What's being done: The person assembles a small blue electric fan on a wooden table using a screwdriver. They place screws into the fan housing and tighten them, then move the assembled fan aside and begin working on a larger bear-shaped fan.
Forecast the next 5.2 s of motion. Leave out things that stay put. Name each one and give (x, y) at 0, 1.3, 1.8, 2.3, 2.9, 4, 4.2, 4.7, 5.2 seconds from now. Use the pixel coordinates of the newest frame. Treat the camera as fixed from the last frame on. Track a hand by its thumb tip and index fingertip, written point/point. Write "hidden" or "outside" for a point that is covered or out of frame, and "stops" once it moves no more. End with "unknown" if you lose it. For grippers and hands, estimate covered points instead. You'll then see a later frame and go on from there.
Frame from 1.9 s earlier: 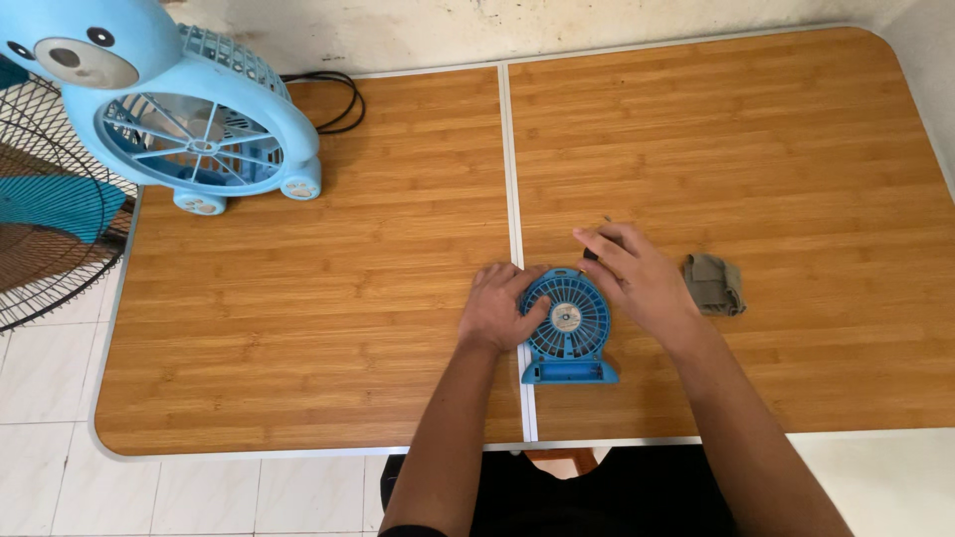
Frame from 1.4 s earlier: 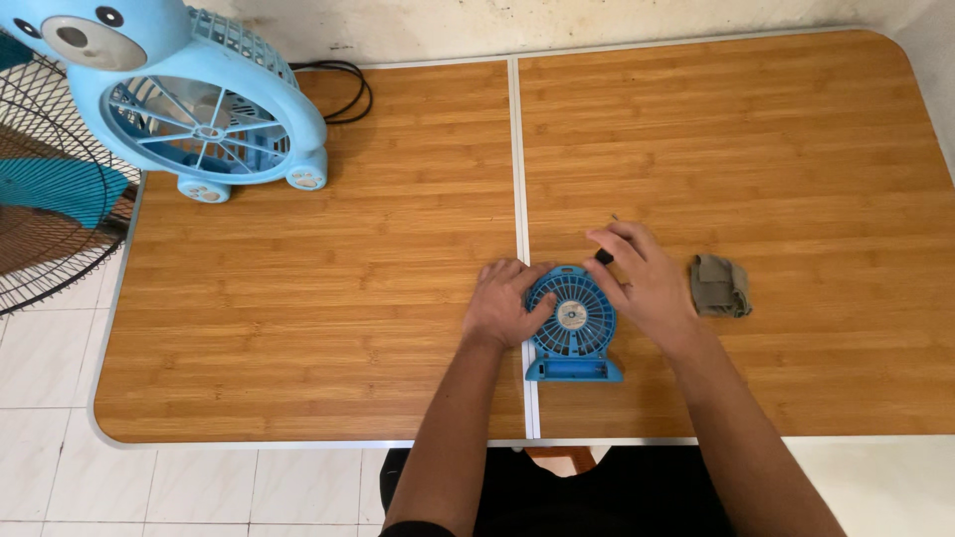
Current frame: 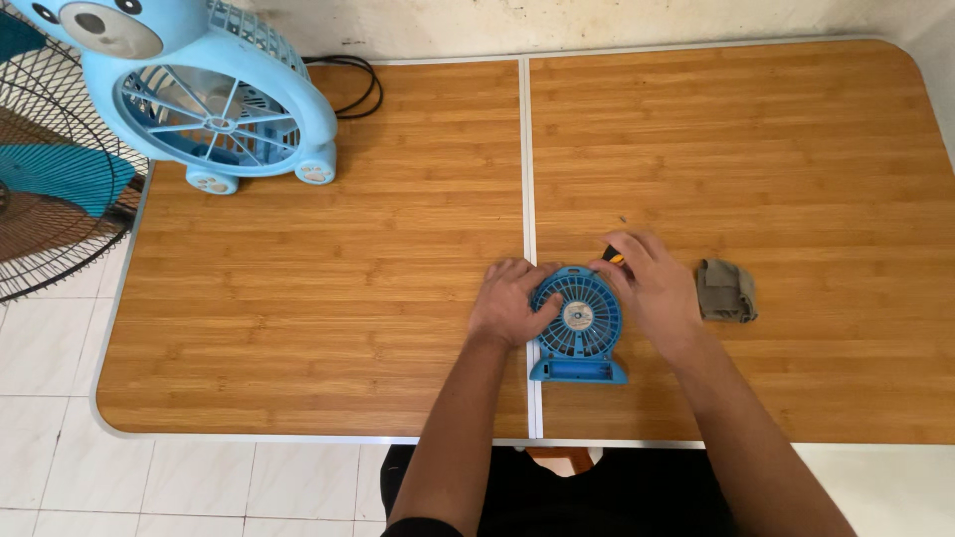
black and yellow screwdriver: (610, 257) (599, 252) (605, 251) (602, 255) (612, 254) (617, 262) (618, 264) (669, 268) (631, 294)
right hand: (590, 270)/(606, 240) (599, 264)/(596, 219) (588, 263)/(594, 237) (595, 271)/(585, 233) (587, 260)/(607, 231) (592, 268)/(594, 241) (592, 270)/(590, 241) (641, 259)/(662, 214) (623, 230)/(632, 214)

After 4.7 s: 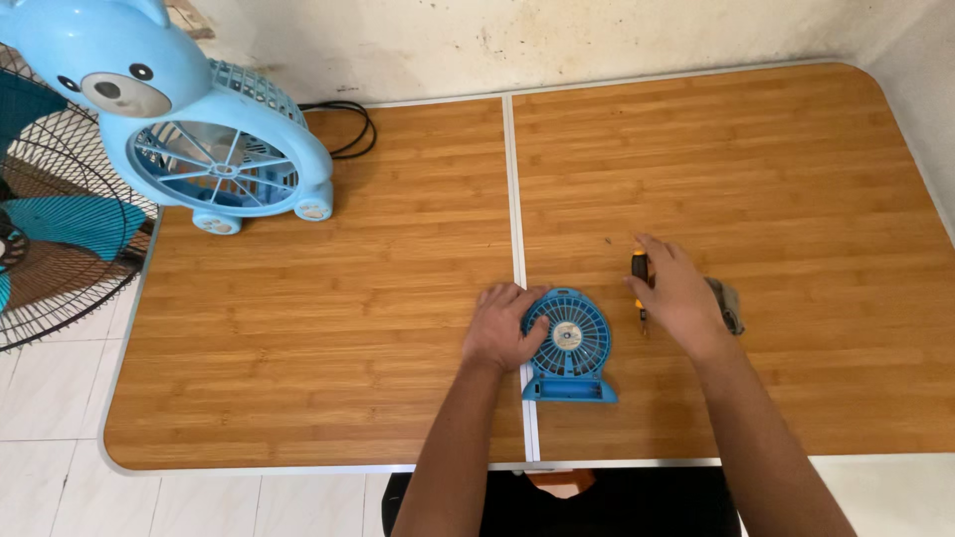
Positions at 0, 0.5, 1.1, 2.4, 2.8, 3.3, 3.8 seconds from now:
black and yellow screwdriver: (640, 286) (607, 313) (607, 313) (607, 313) (607, 313) (595, 276) (563, 277)
right hand: (628, 278)/(644, 234) (610, 251)/(618, 235) (573, 269)/(567, 264) (552, 300)/(541, 296) (578, 277)/(580, 263) (595, 261)/(603, 241) (560, 302)/(574, 255)

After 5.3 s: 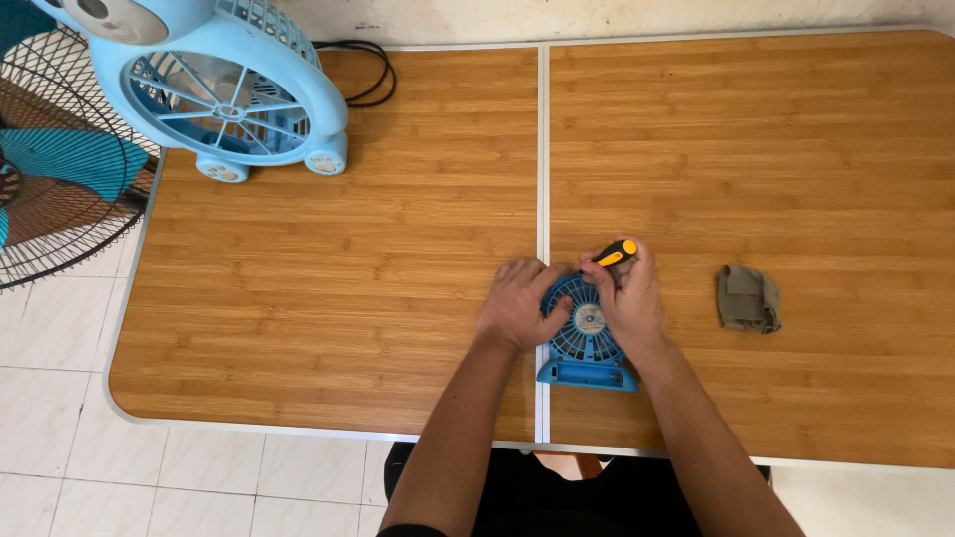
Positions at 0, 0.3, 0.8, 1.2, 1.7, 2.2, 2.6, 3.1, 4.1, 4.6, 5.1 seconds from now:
black and yellow screwdriver: (610, 257) (607, 257) (606, 257) (599, 262) (586, 265) (577, 257) (577, 259) (567, 262) (559, 261) (570, 258) (576, 259)
right hand: (590, 265)/(612, 239) (585, 267)/(606, 246) (581, 267)/(606, 246) (577, 267)/(613, 230) (573, 270)/(587, 228) (572, 264)/(577, 225) (573, 264)/(577, 223) (563, 274)/(568, 230) (563, 270)/(567, 218) stops

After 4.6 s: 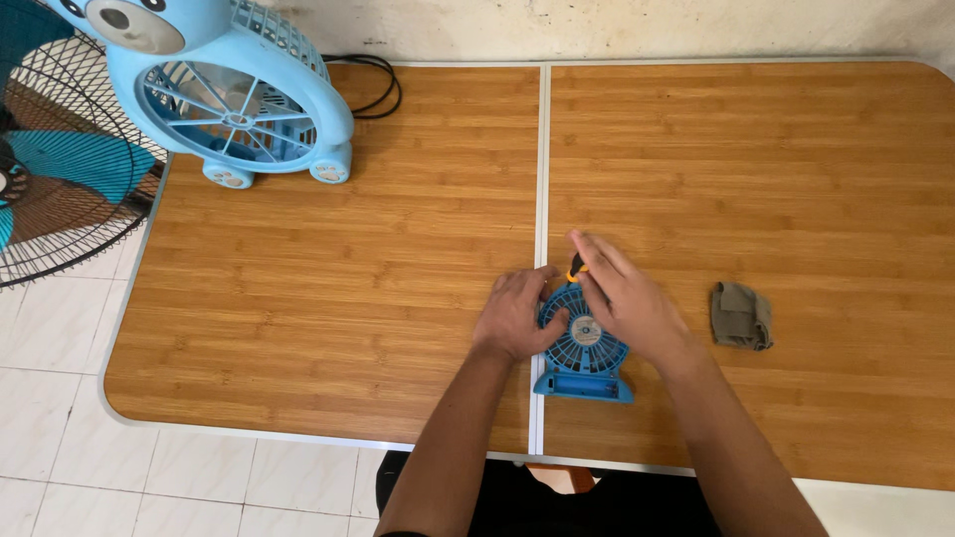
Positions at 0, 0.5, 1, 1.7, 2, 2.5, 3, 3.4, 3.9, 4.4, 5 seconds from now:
black and yellow screwdriver: (576, 268) (585, 267) (583, 264) (580, 257) (573, 259) (559, 261) (551, 263) (575, 265) (543, 273) (535, 262) (520, 268)
right hand: (574, 278)/(568, 232) (570, 282)/(572, 235) (570, 280)/(571, 233) (569, 278)/(574, 236) (567, 281)/(569, 247) (576, 280)/(564, 240) (567, 281)/(572, 252) (567, 272)/(594, 244) (569, 280)/(559, 239) (555, 268)/(572, 244) (568, 281)/(554, 245)

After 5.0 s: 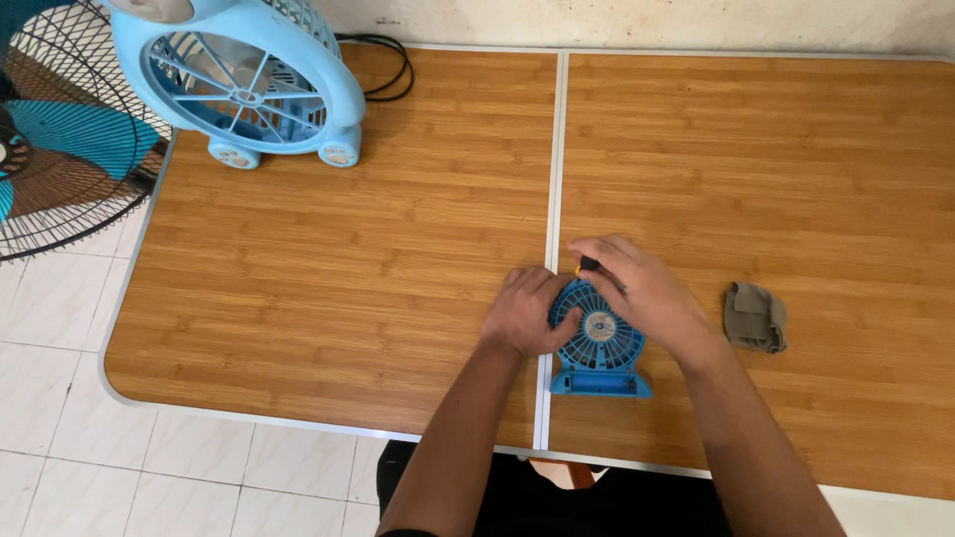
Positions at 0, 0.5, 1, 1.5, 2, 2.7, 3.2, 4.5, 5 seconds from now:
small blue fan: (598, 336) (599, 336) (597, 339) (596, 335) (596, 333) (654, 273) (624, 271) (611, 267) (608, 273)
black and yellow screwdriver: (586, 265) (593, 265) (680, 265) (668, 302) (665, 343) stops
left hand: (575, 311)/(568, 281) (573, 311)/(568, 279) (573, 312)/(576, 278) (573, 308)/(575, 277) (572, 303)/(557, 262) (580, 310)/(555, 263) (596, 338)/(579, 256) (583, 304)/(563, 277) (587, 306)/(565, 270)
right hand: (584, 277)/(571, 241) (573, 265)/(591, 239) (667, 250)/(707, 224) (651, 288)/(670, 267) (605, 321)/(636, 302) (648, 287)/(696, 260) (583, 284)/(657, 254) (614, 292)/(628, 257) (616, 293)/(625, 264)

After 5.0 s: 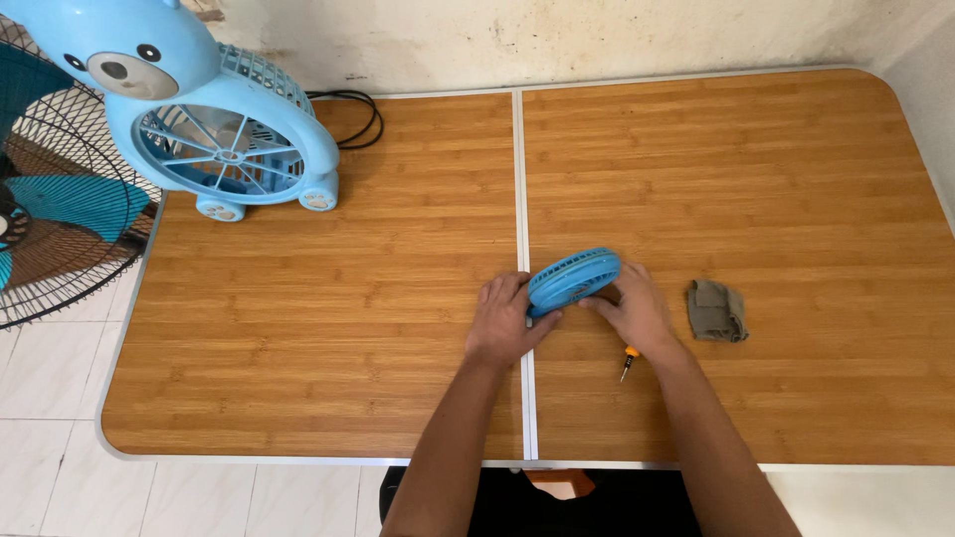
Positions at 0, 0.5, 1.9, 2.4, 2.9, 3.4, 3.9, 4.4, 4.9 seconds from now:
small blue fan: (573, 283) (569, 290) (752, 164) (783, 132) (786, 133) (790, 127) (796, 122) (778, 114) (778, 114)
left hand: (557, 316)/(534, 285) (557, 319)/(536, 281) (735, 201)/(705, 162) (755, 162)/(737, 126) (759, 160)/(742, 127) (760, 156)/(741, 130) (756, 155)/(743, 121) (737, 159)/(723, 129) (585, 249)/(554, 212)
right hand: (583, 302)/(587, 274) (579, 313)/(583, 275) (769, 201)/(786, 177) (795, 154)/(816, 130) (786, 164)/(827, 136) (793, 156)/(808, 154) (798, 154)/(804, 153) (796, 156)/(802, 159) (776, 145)/(784, 157)

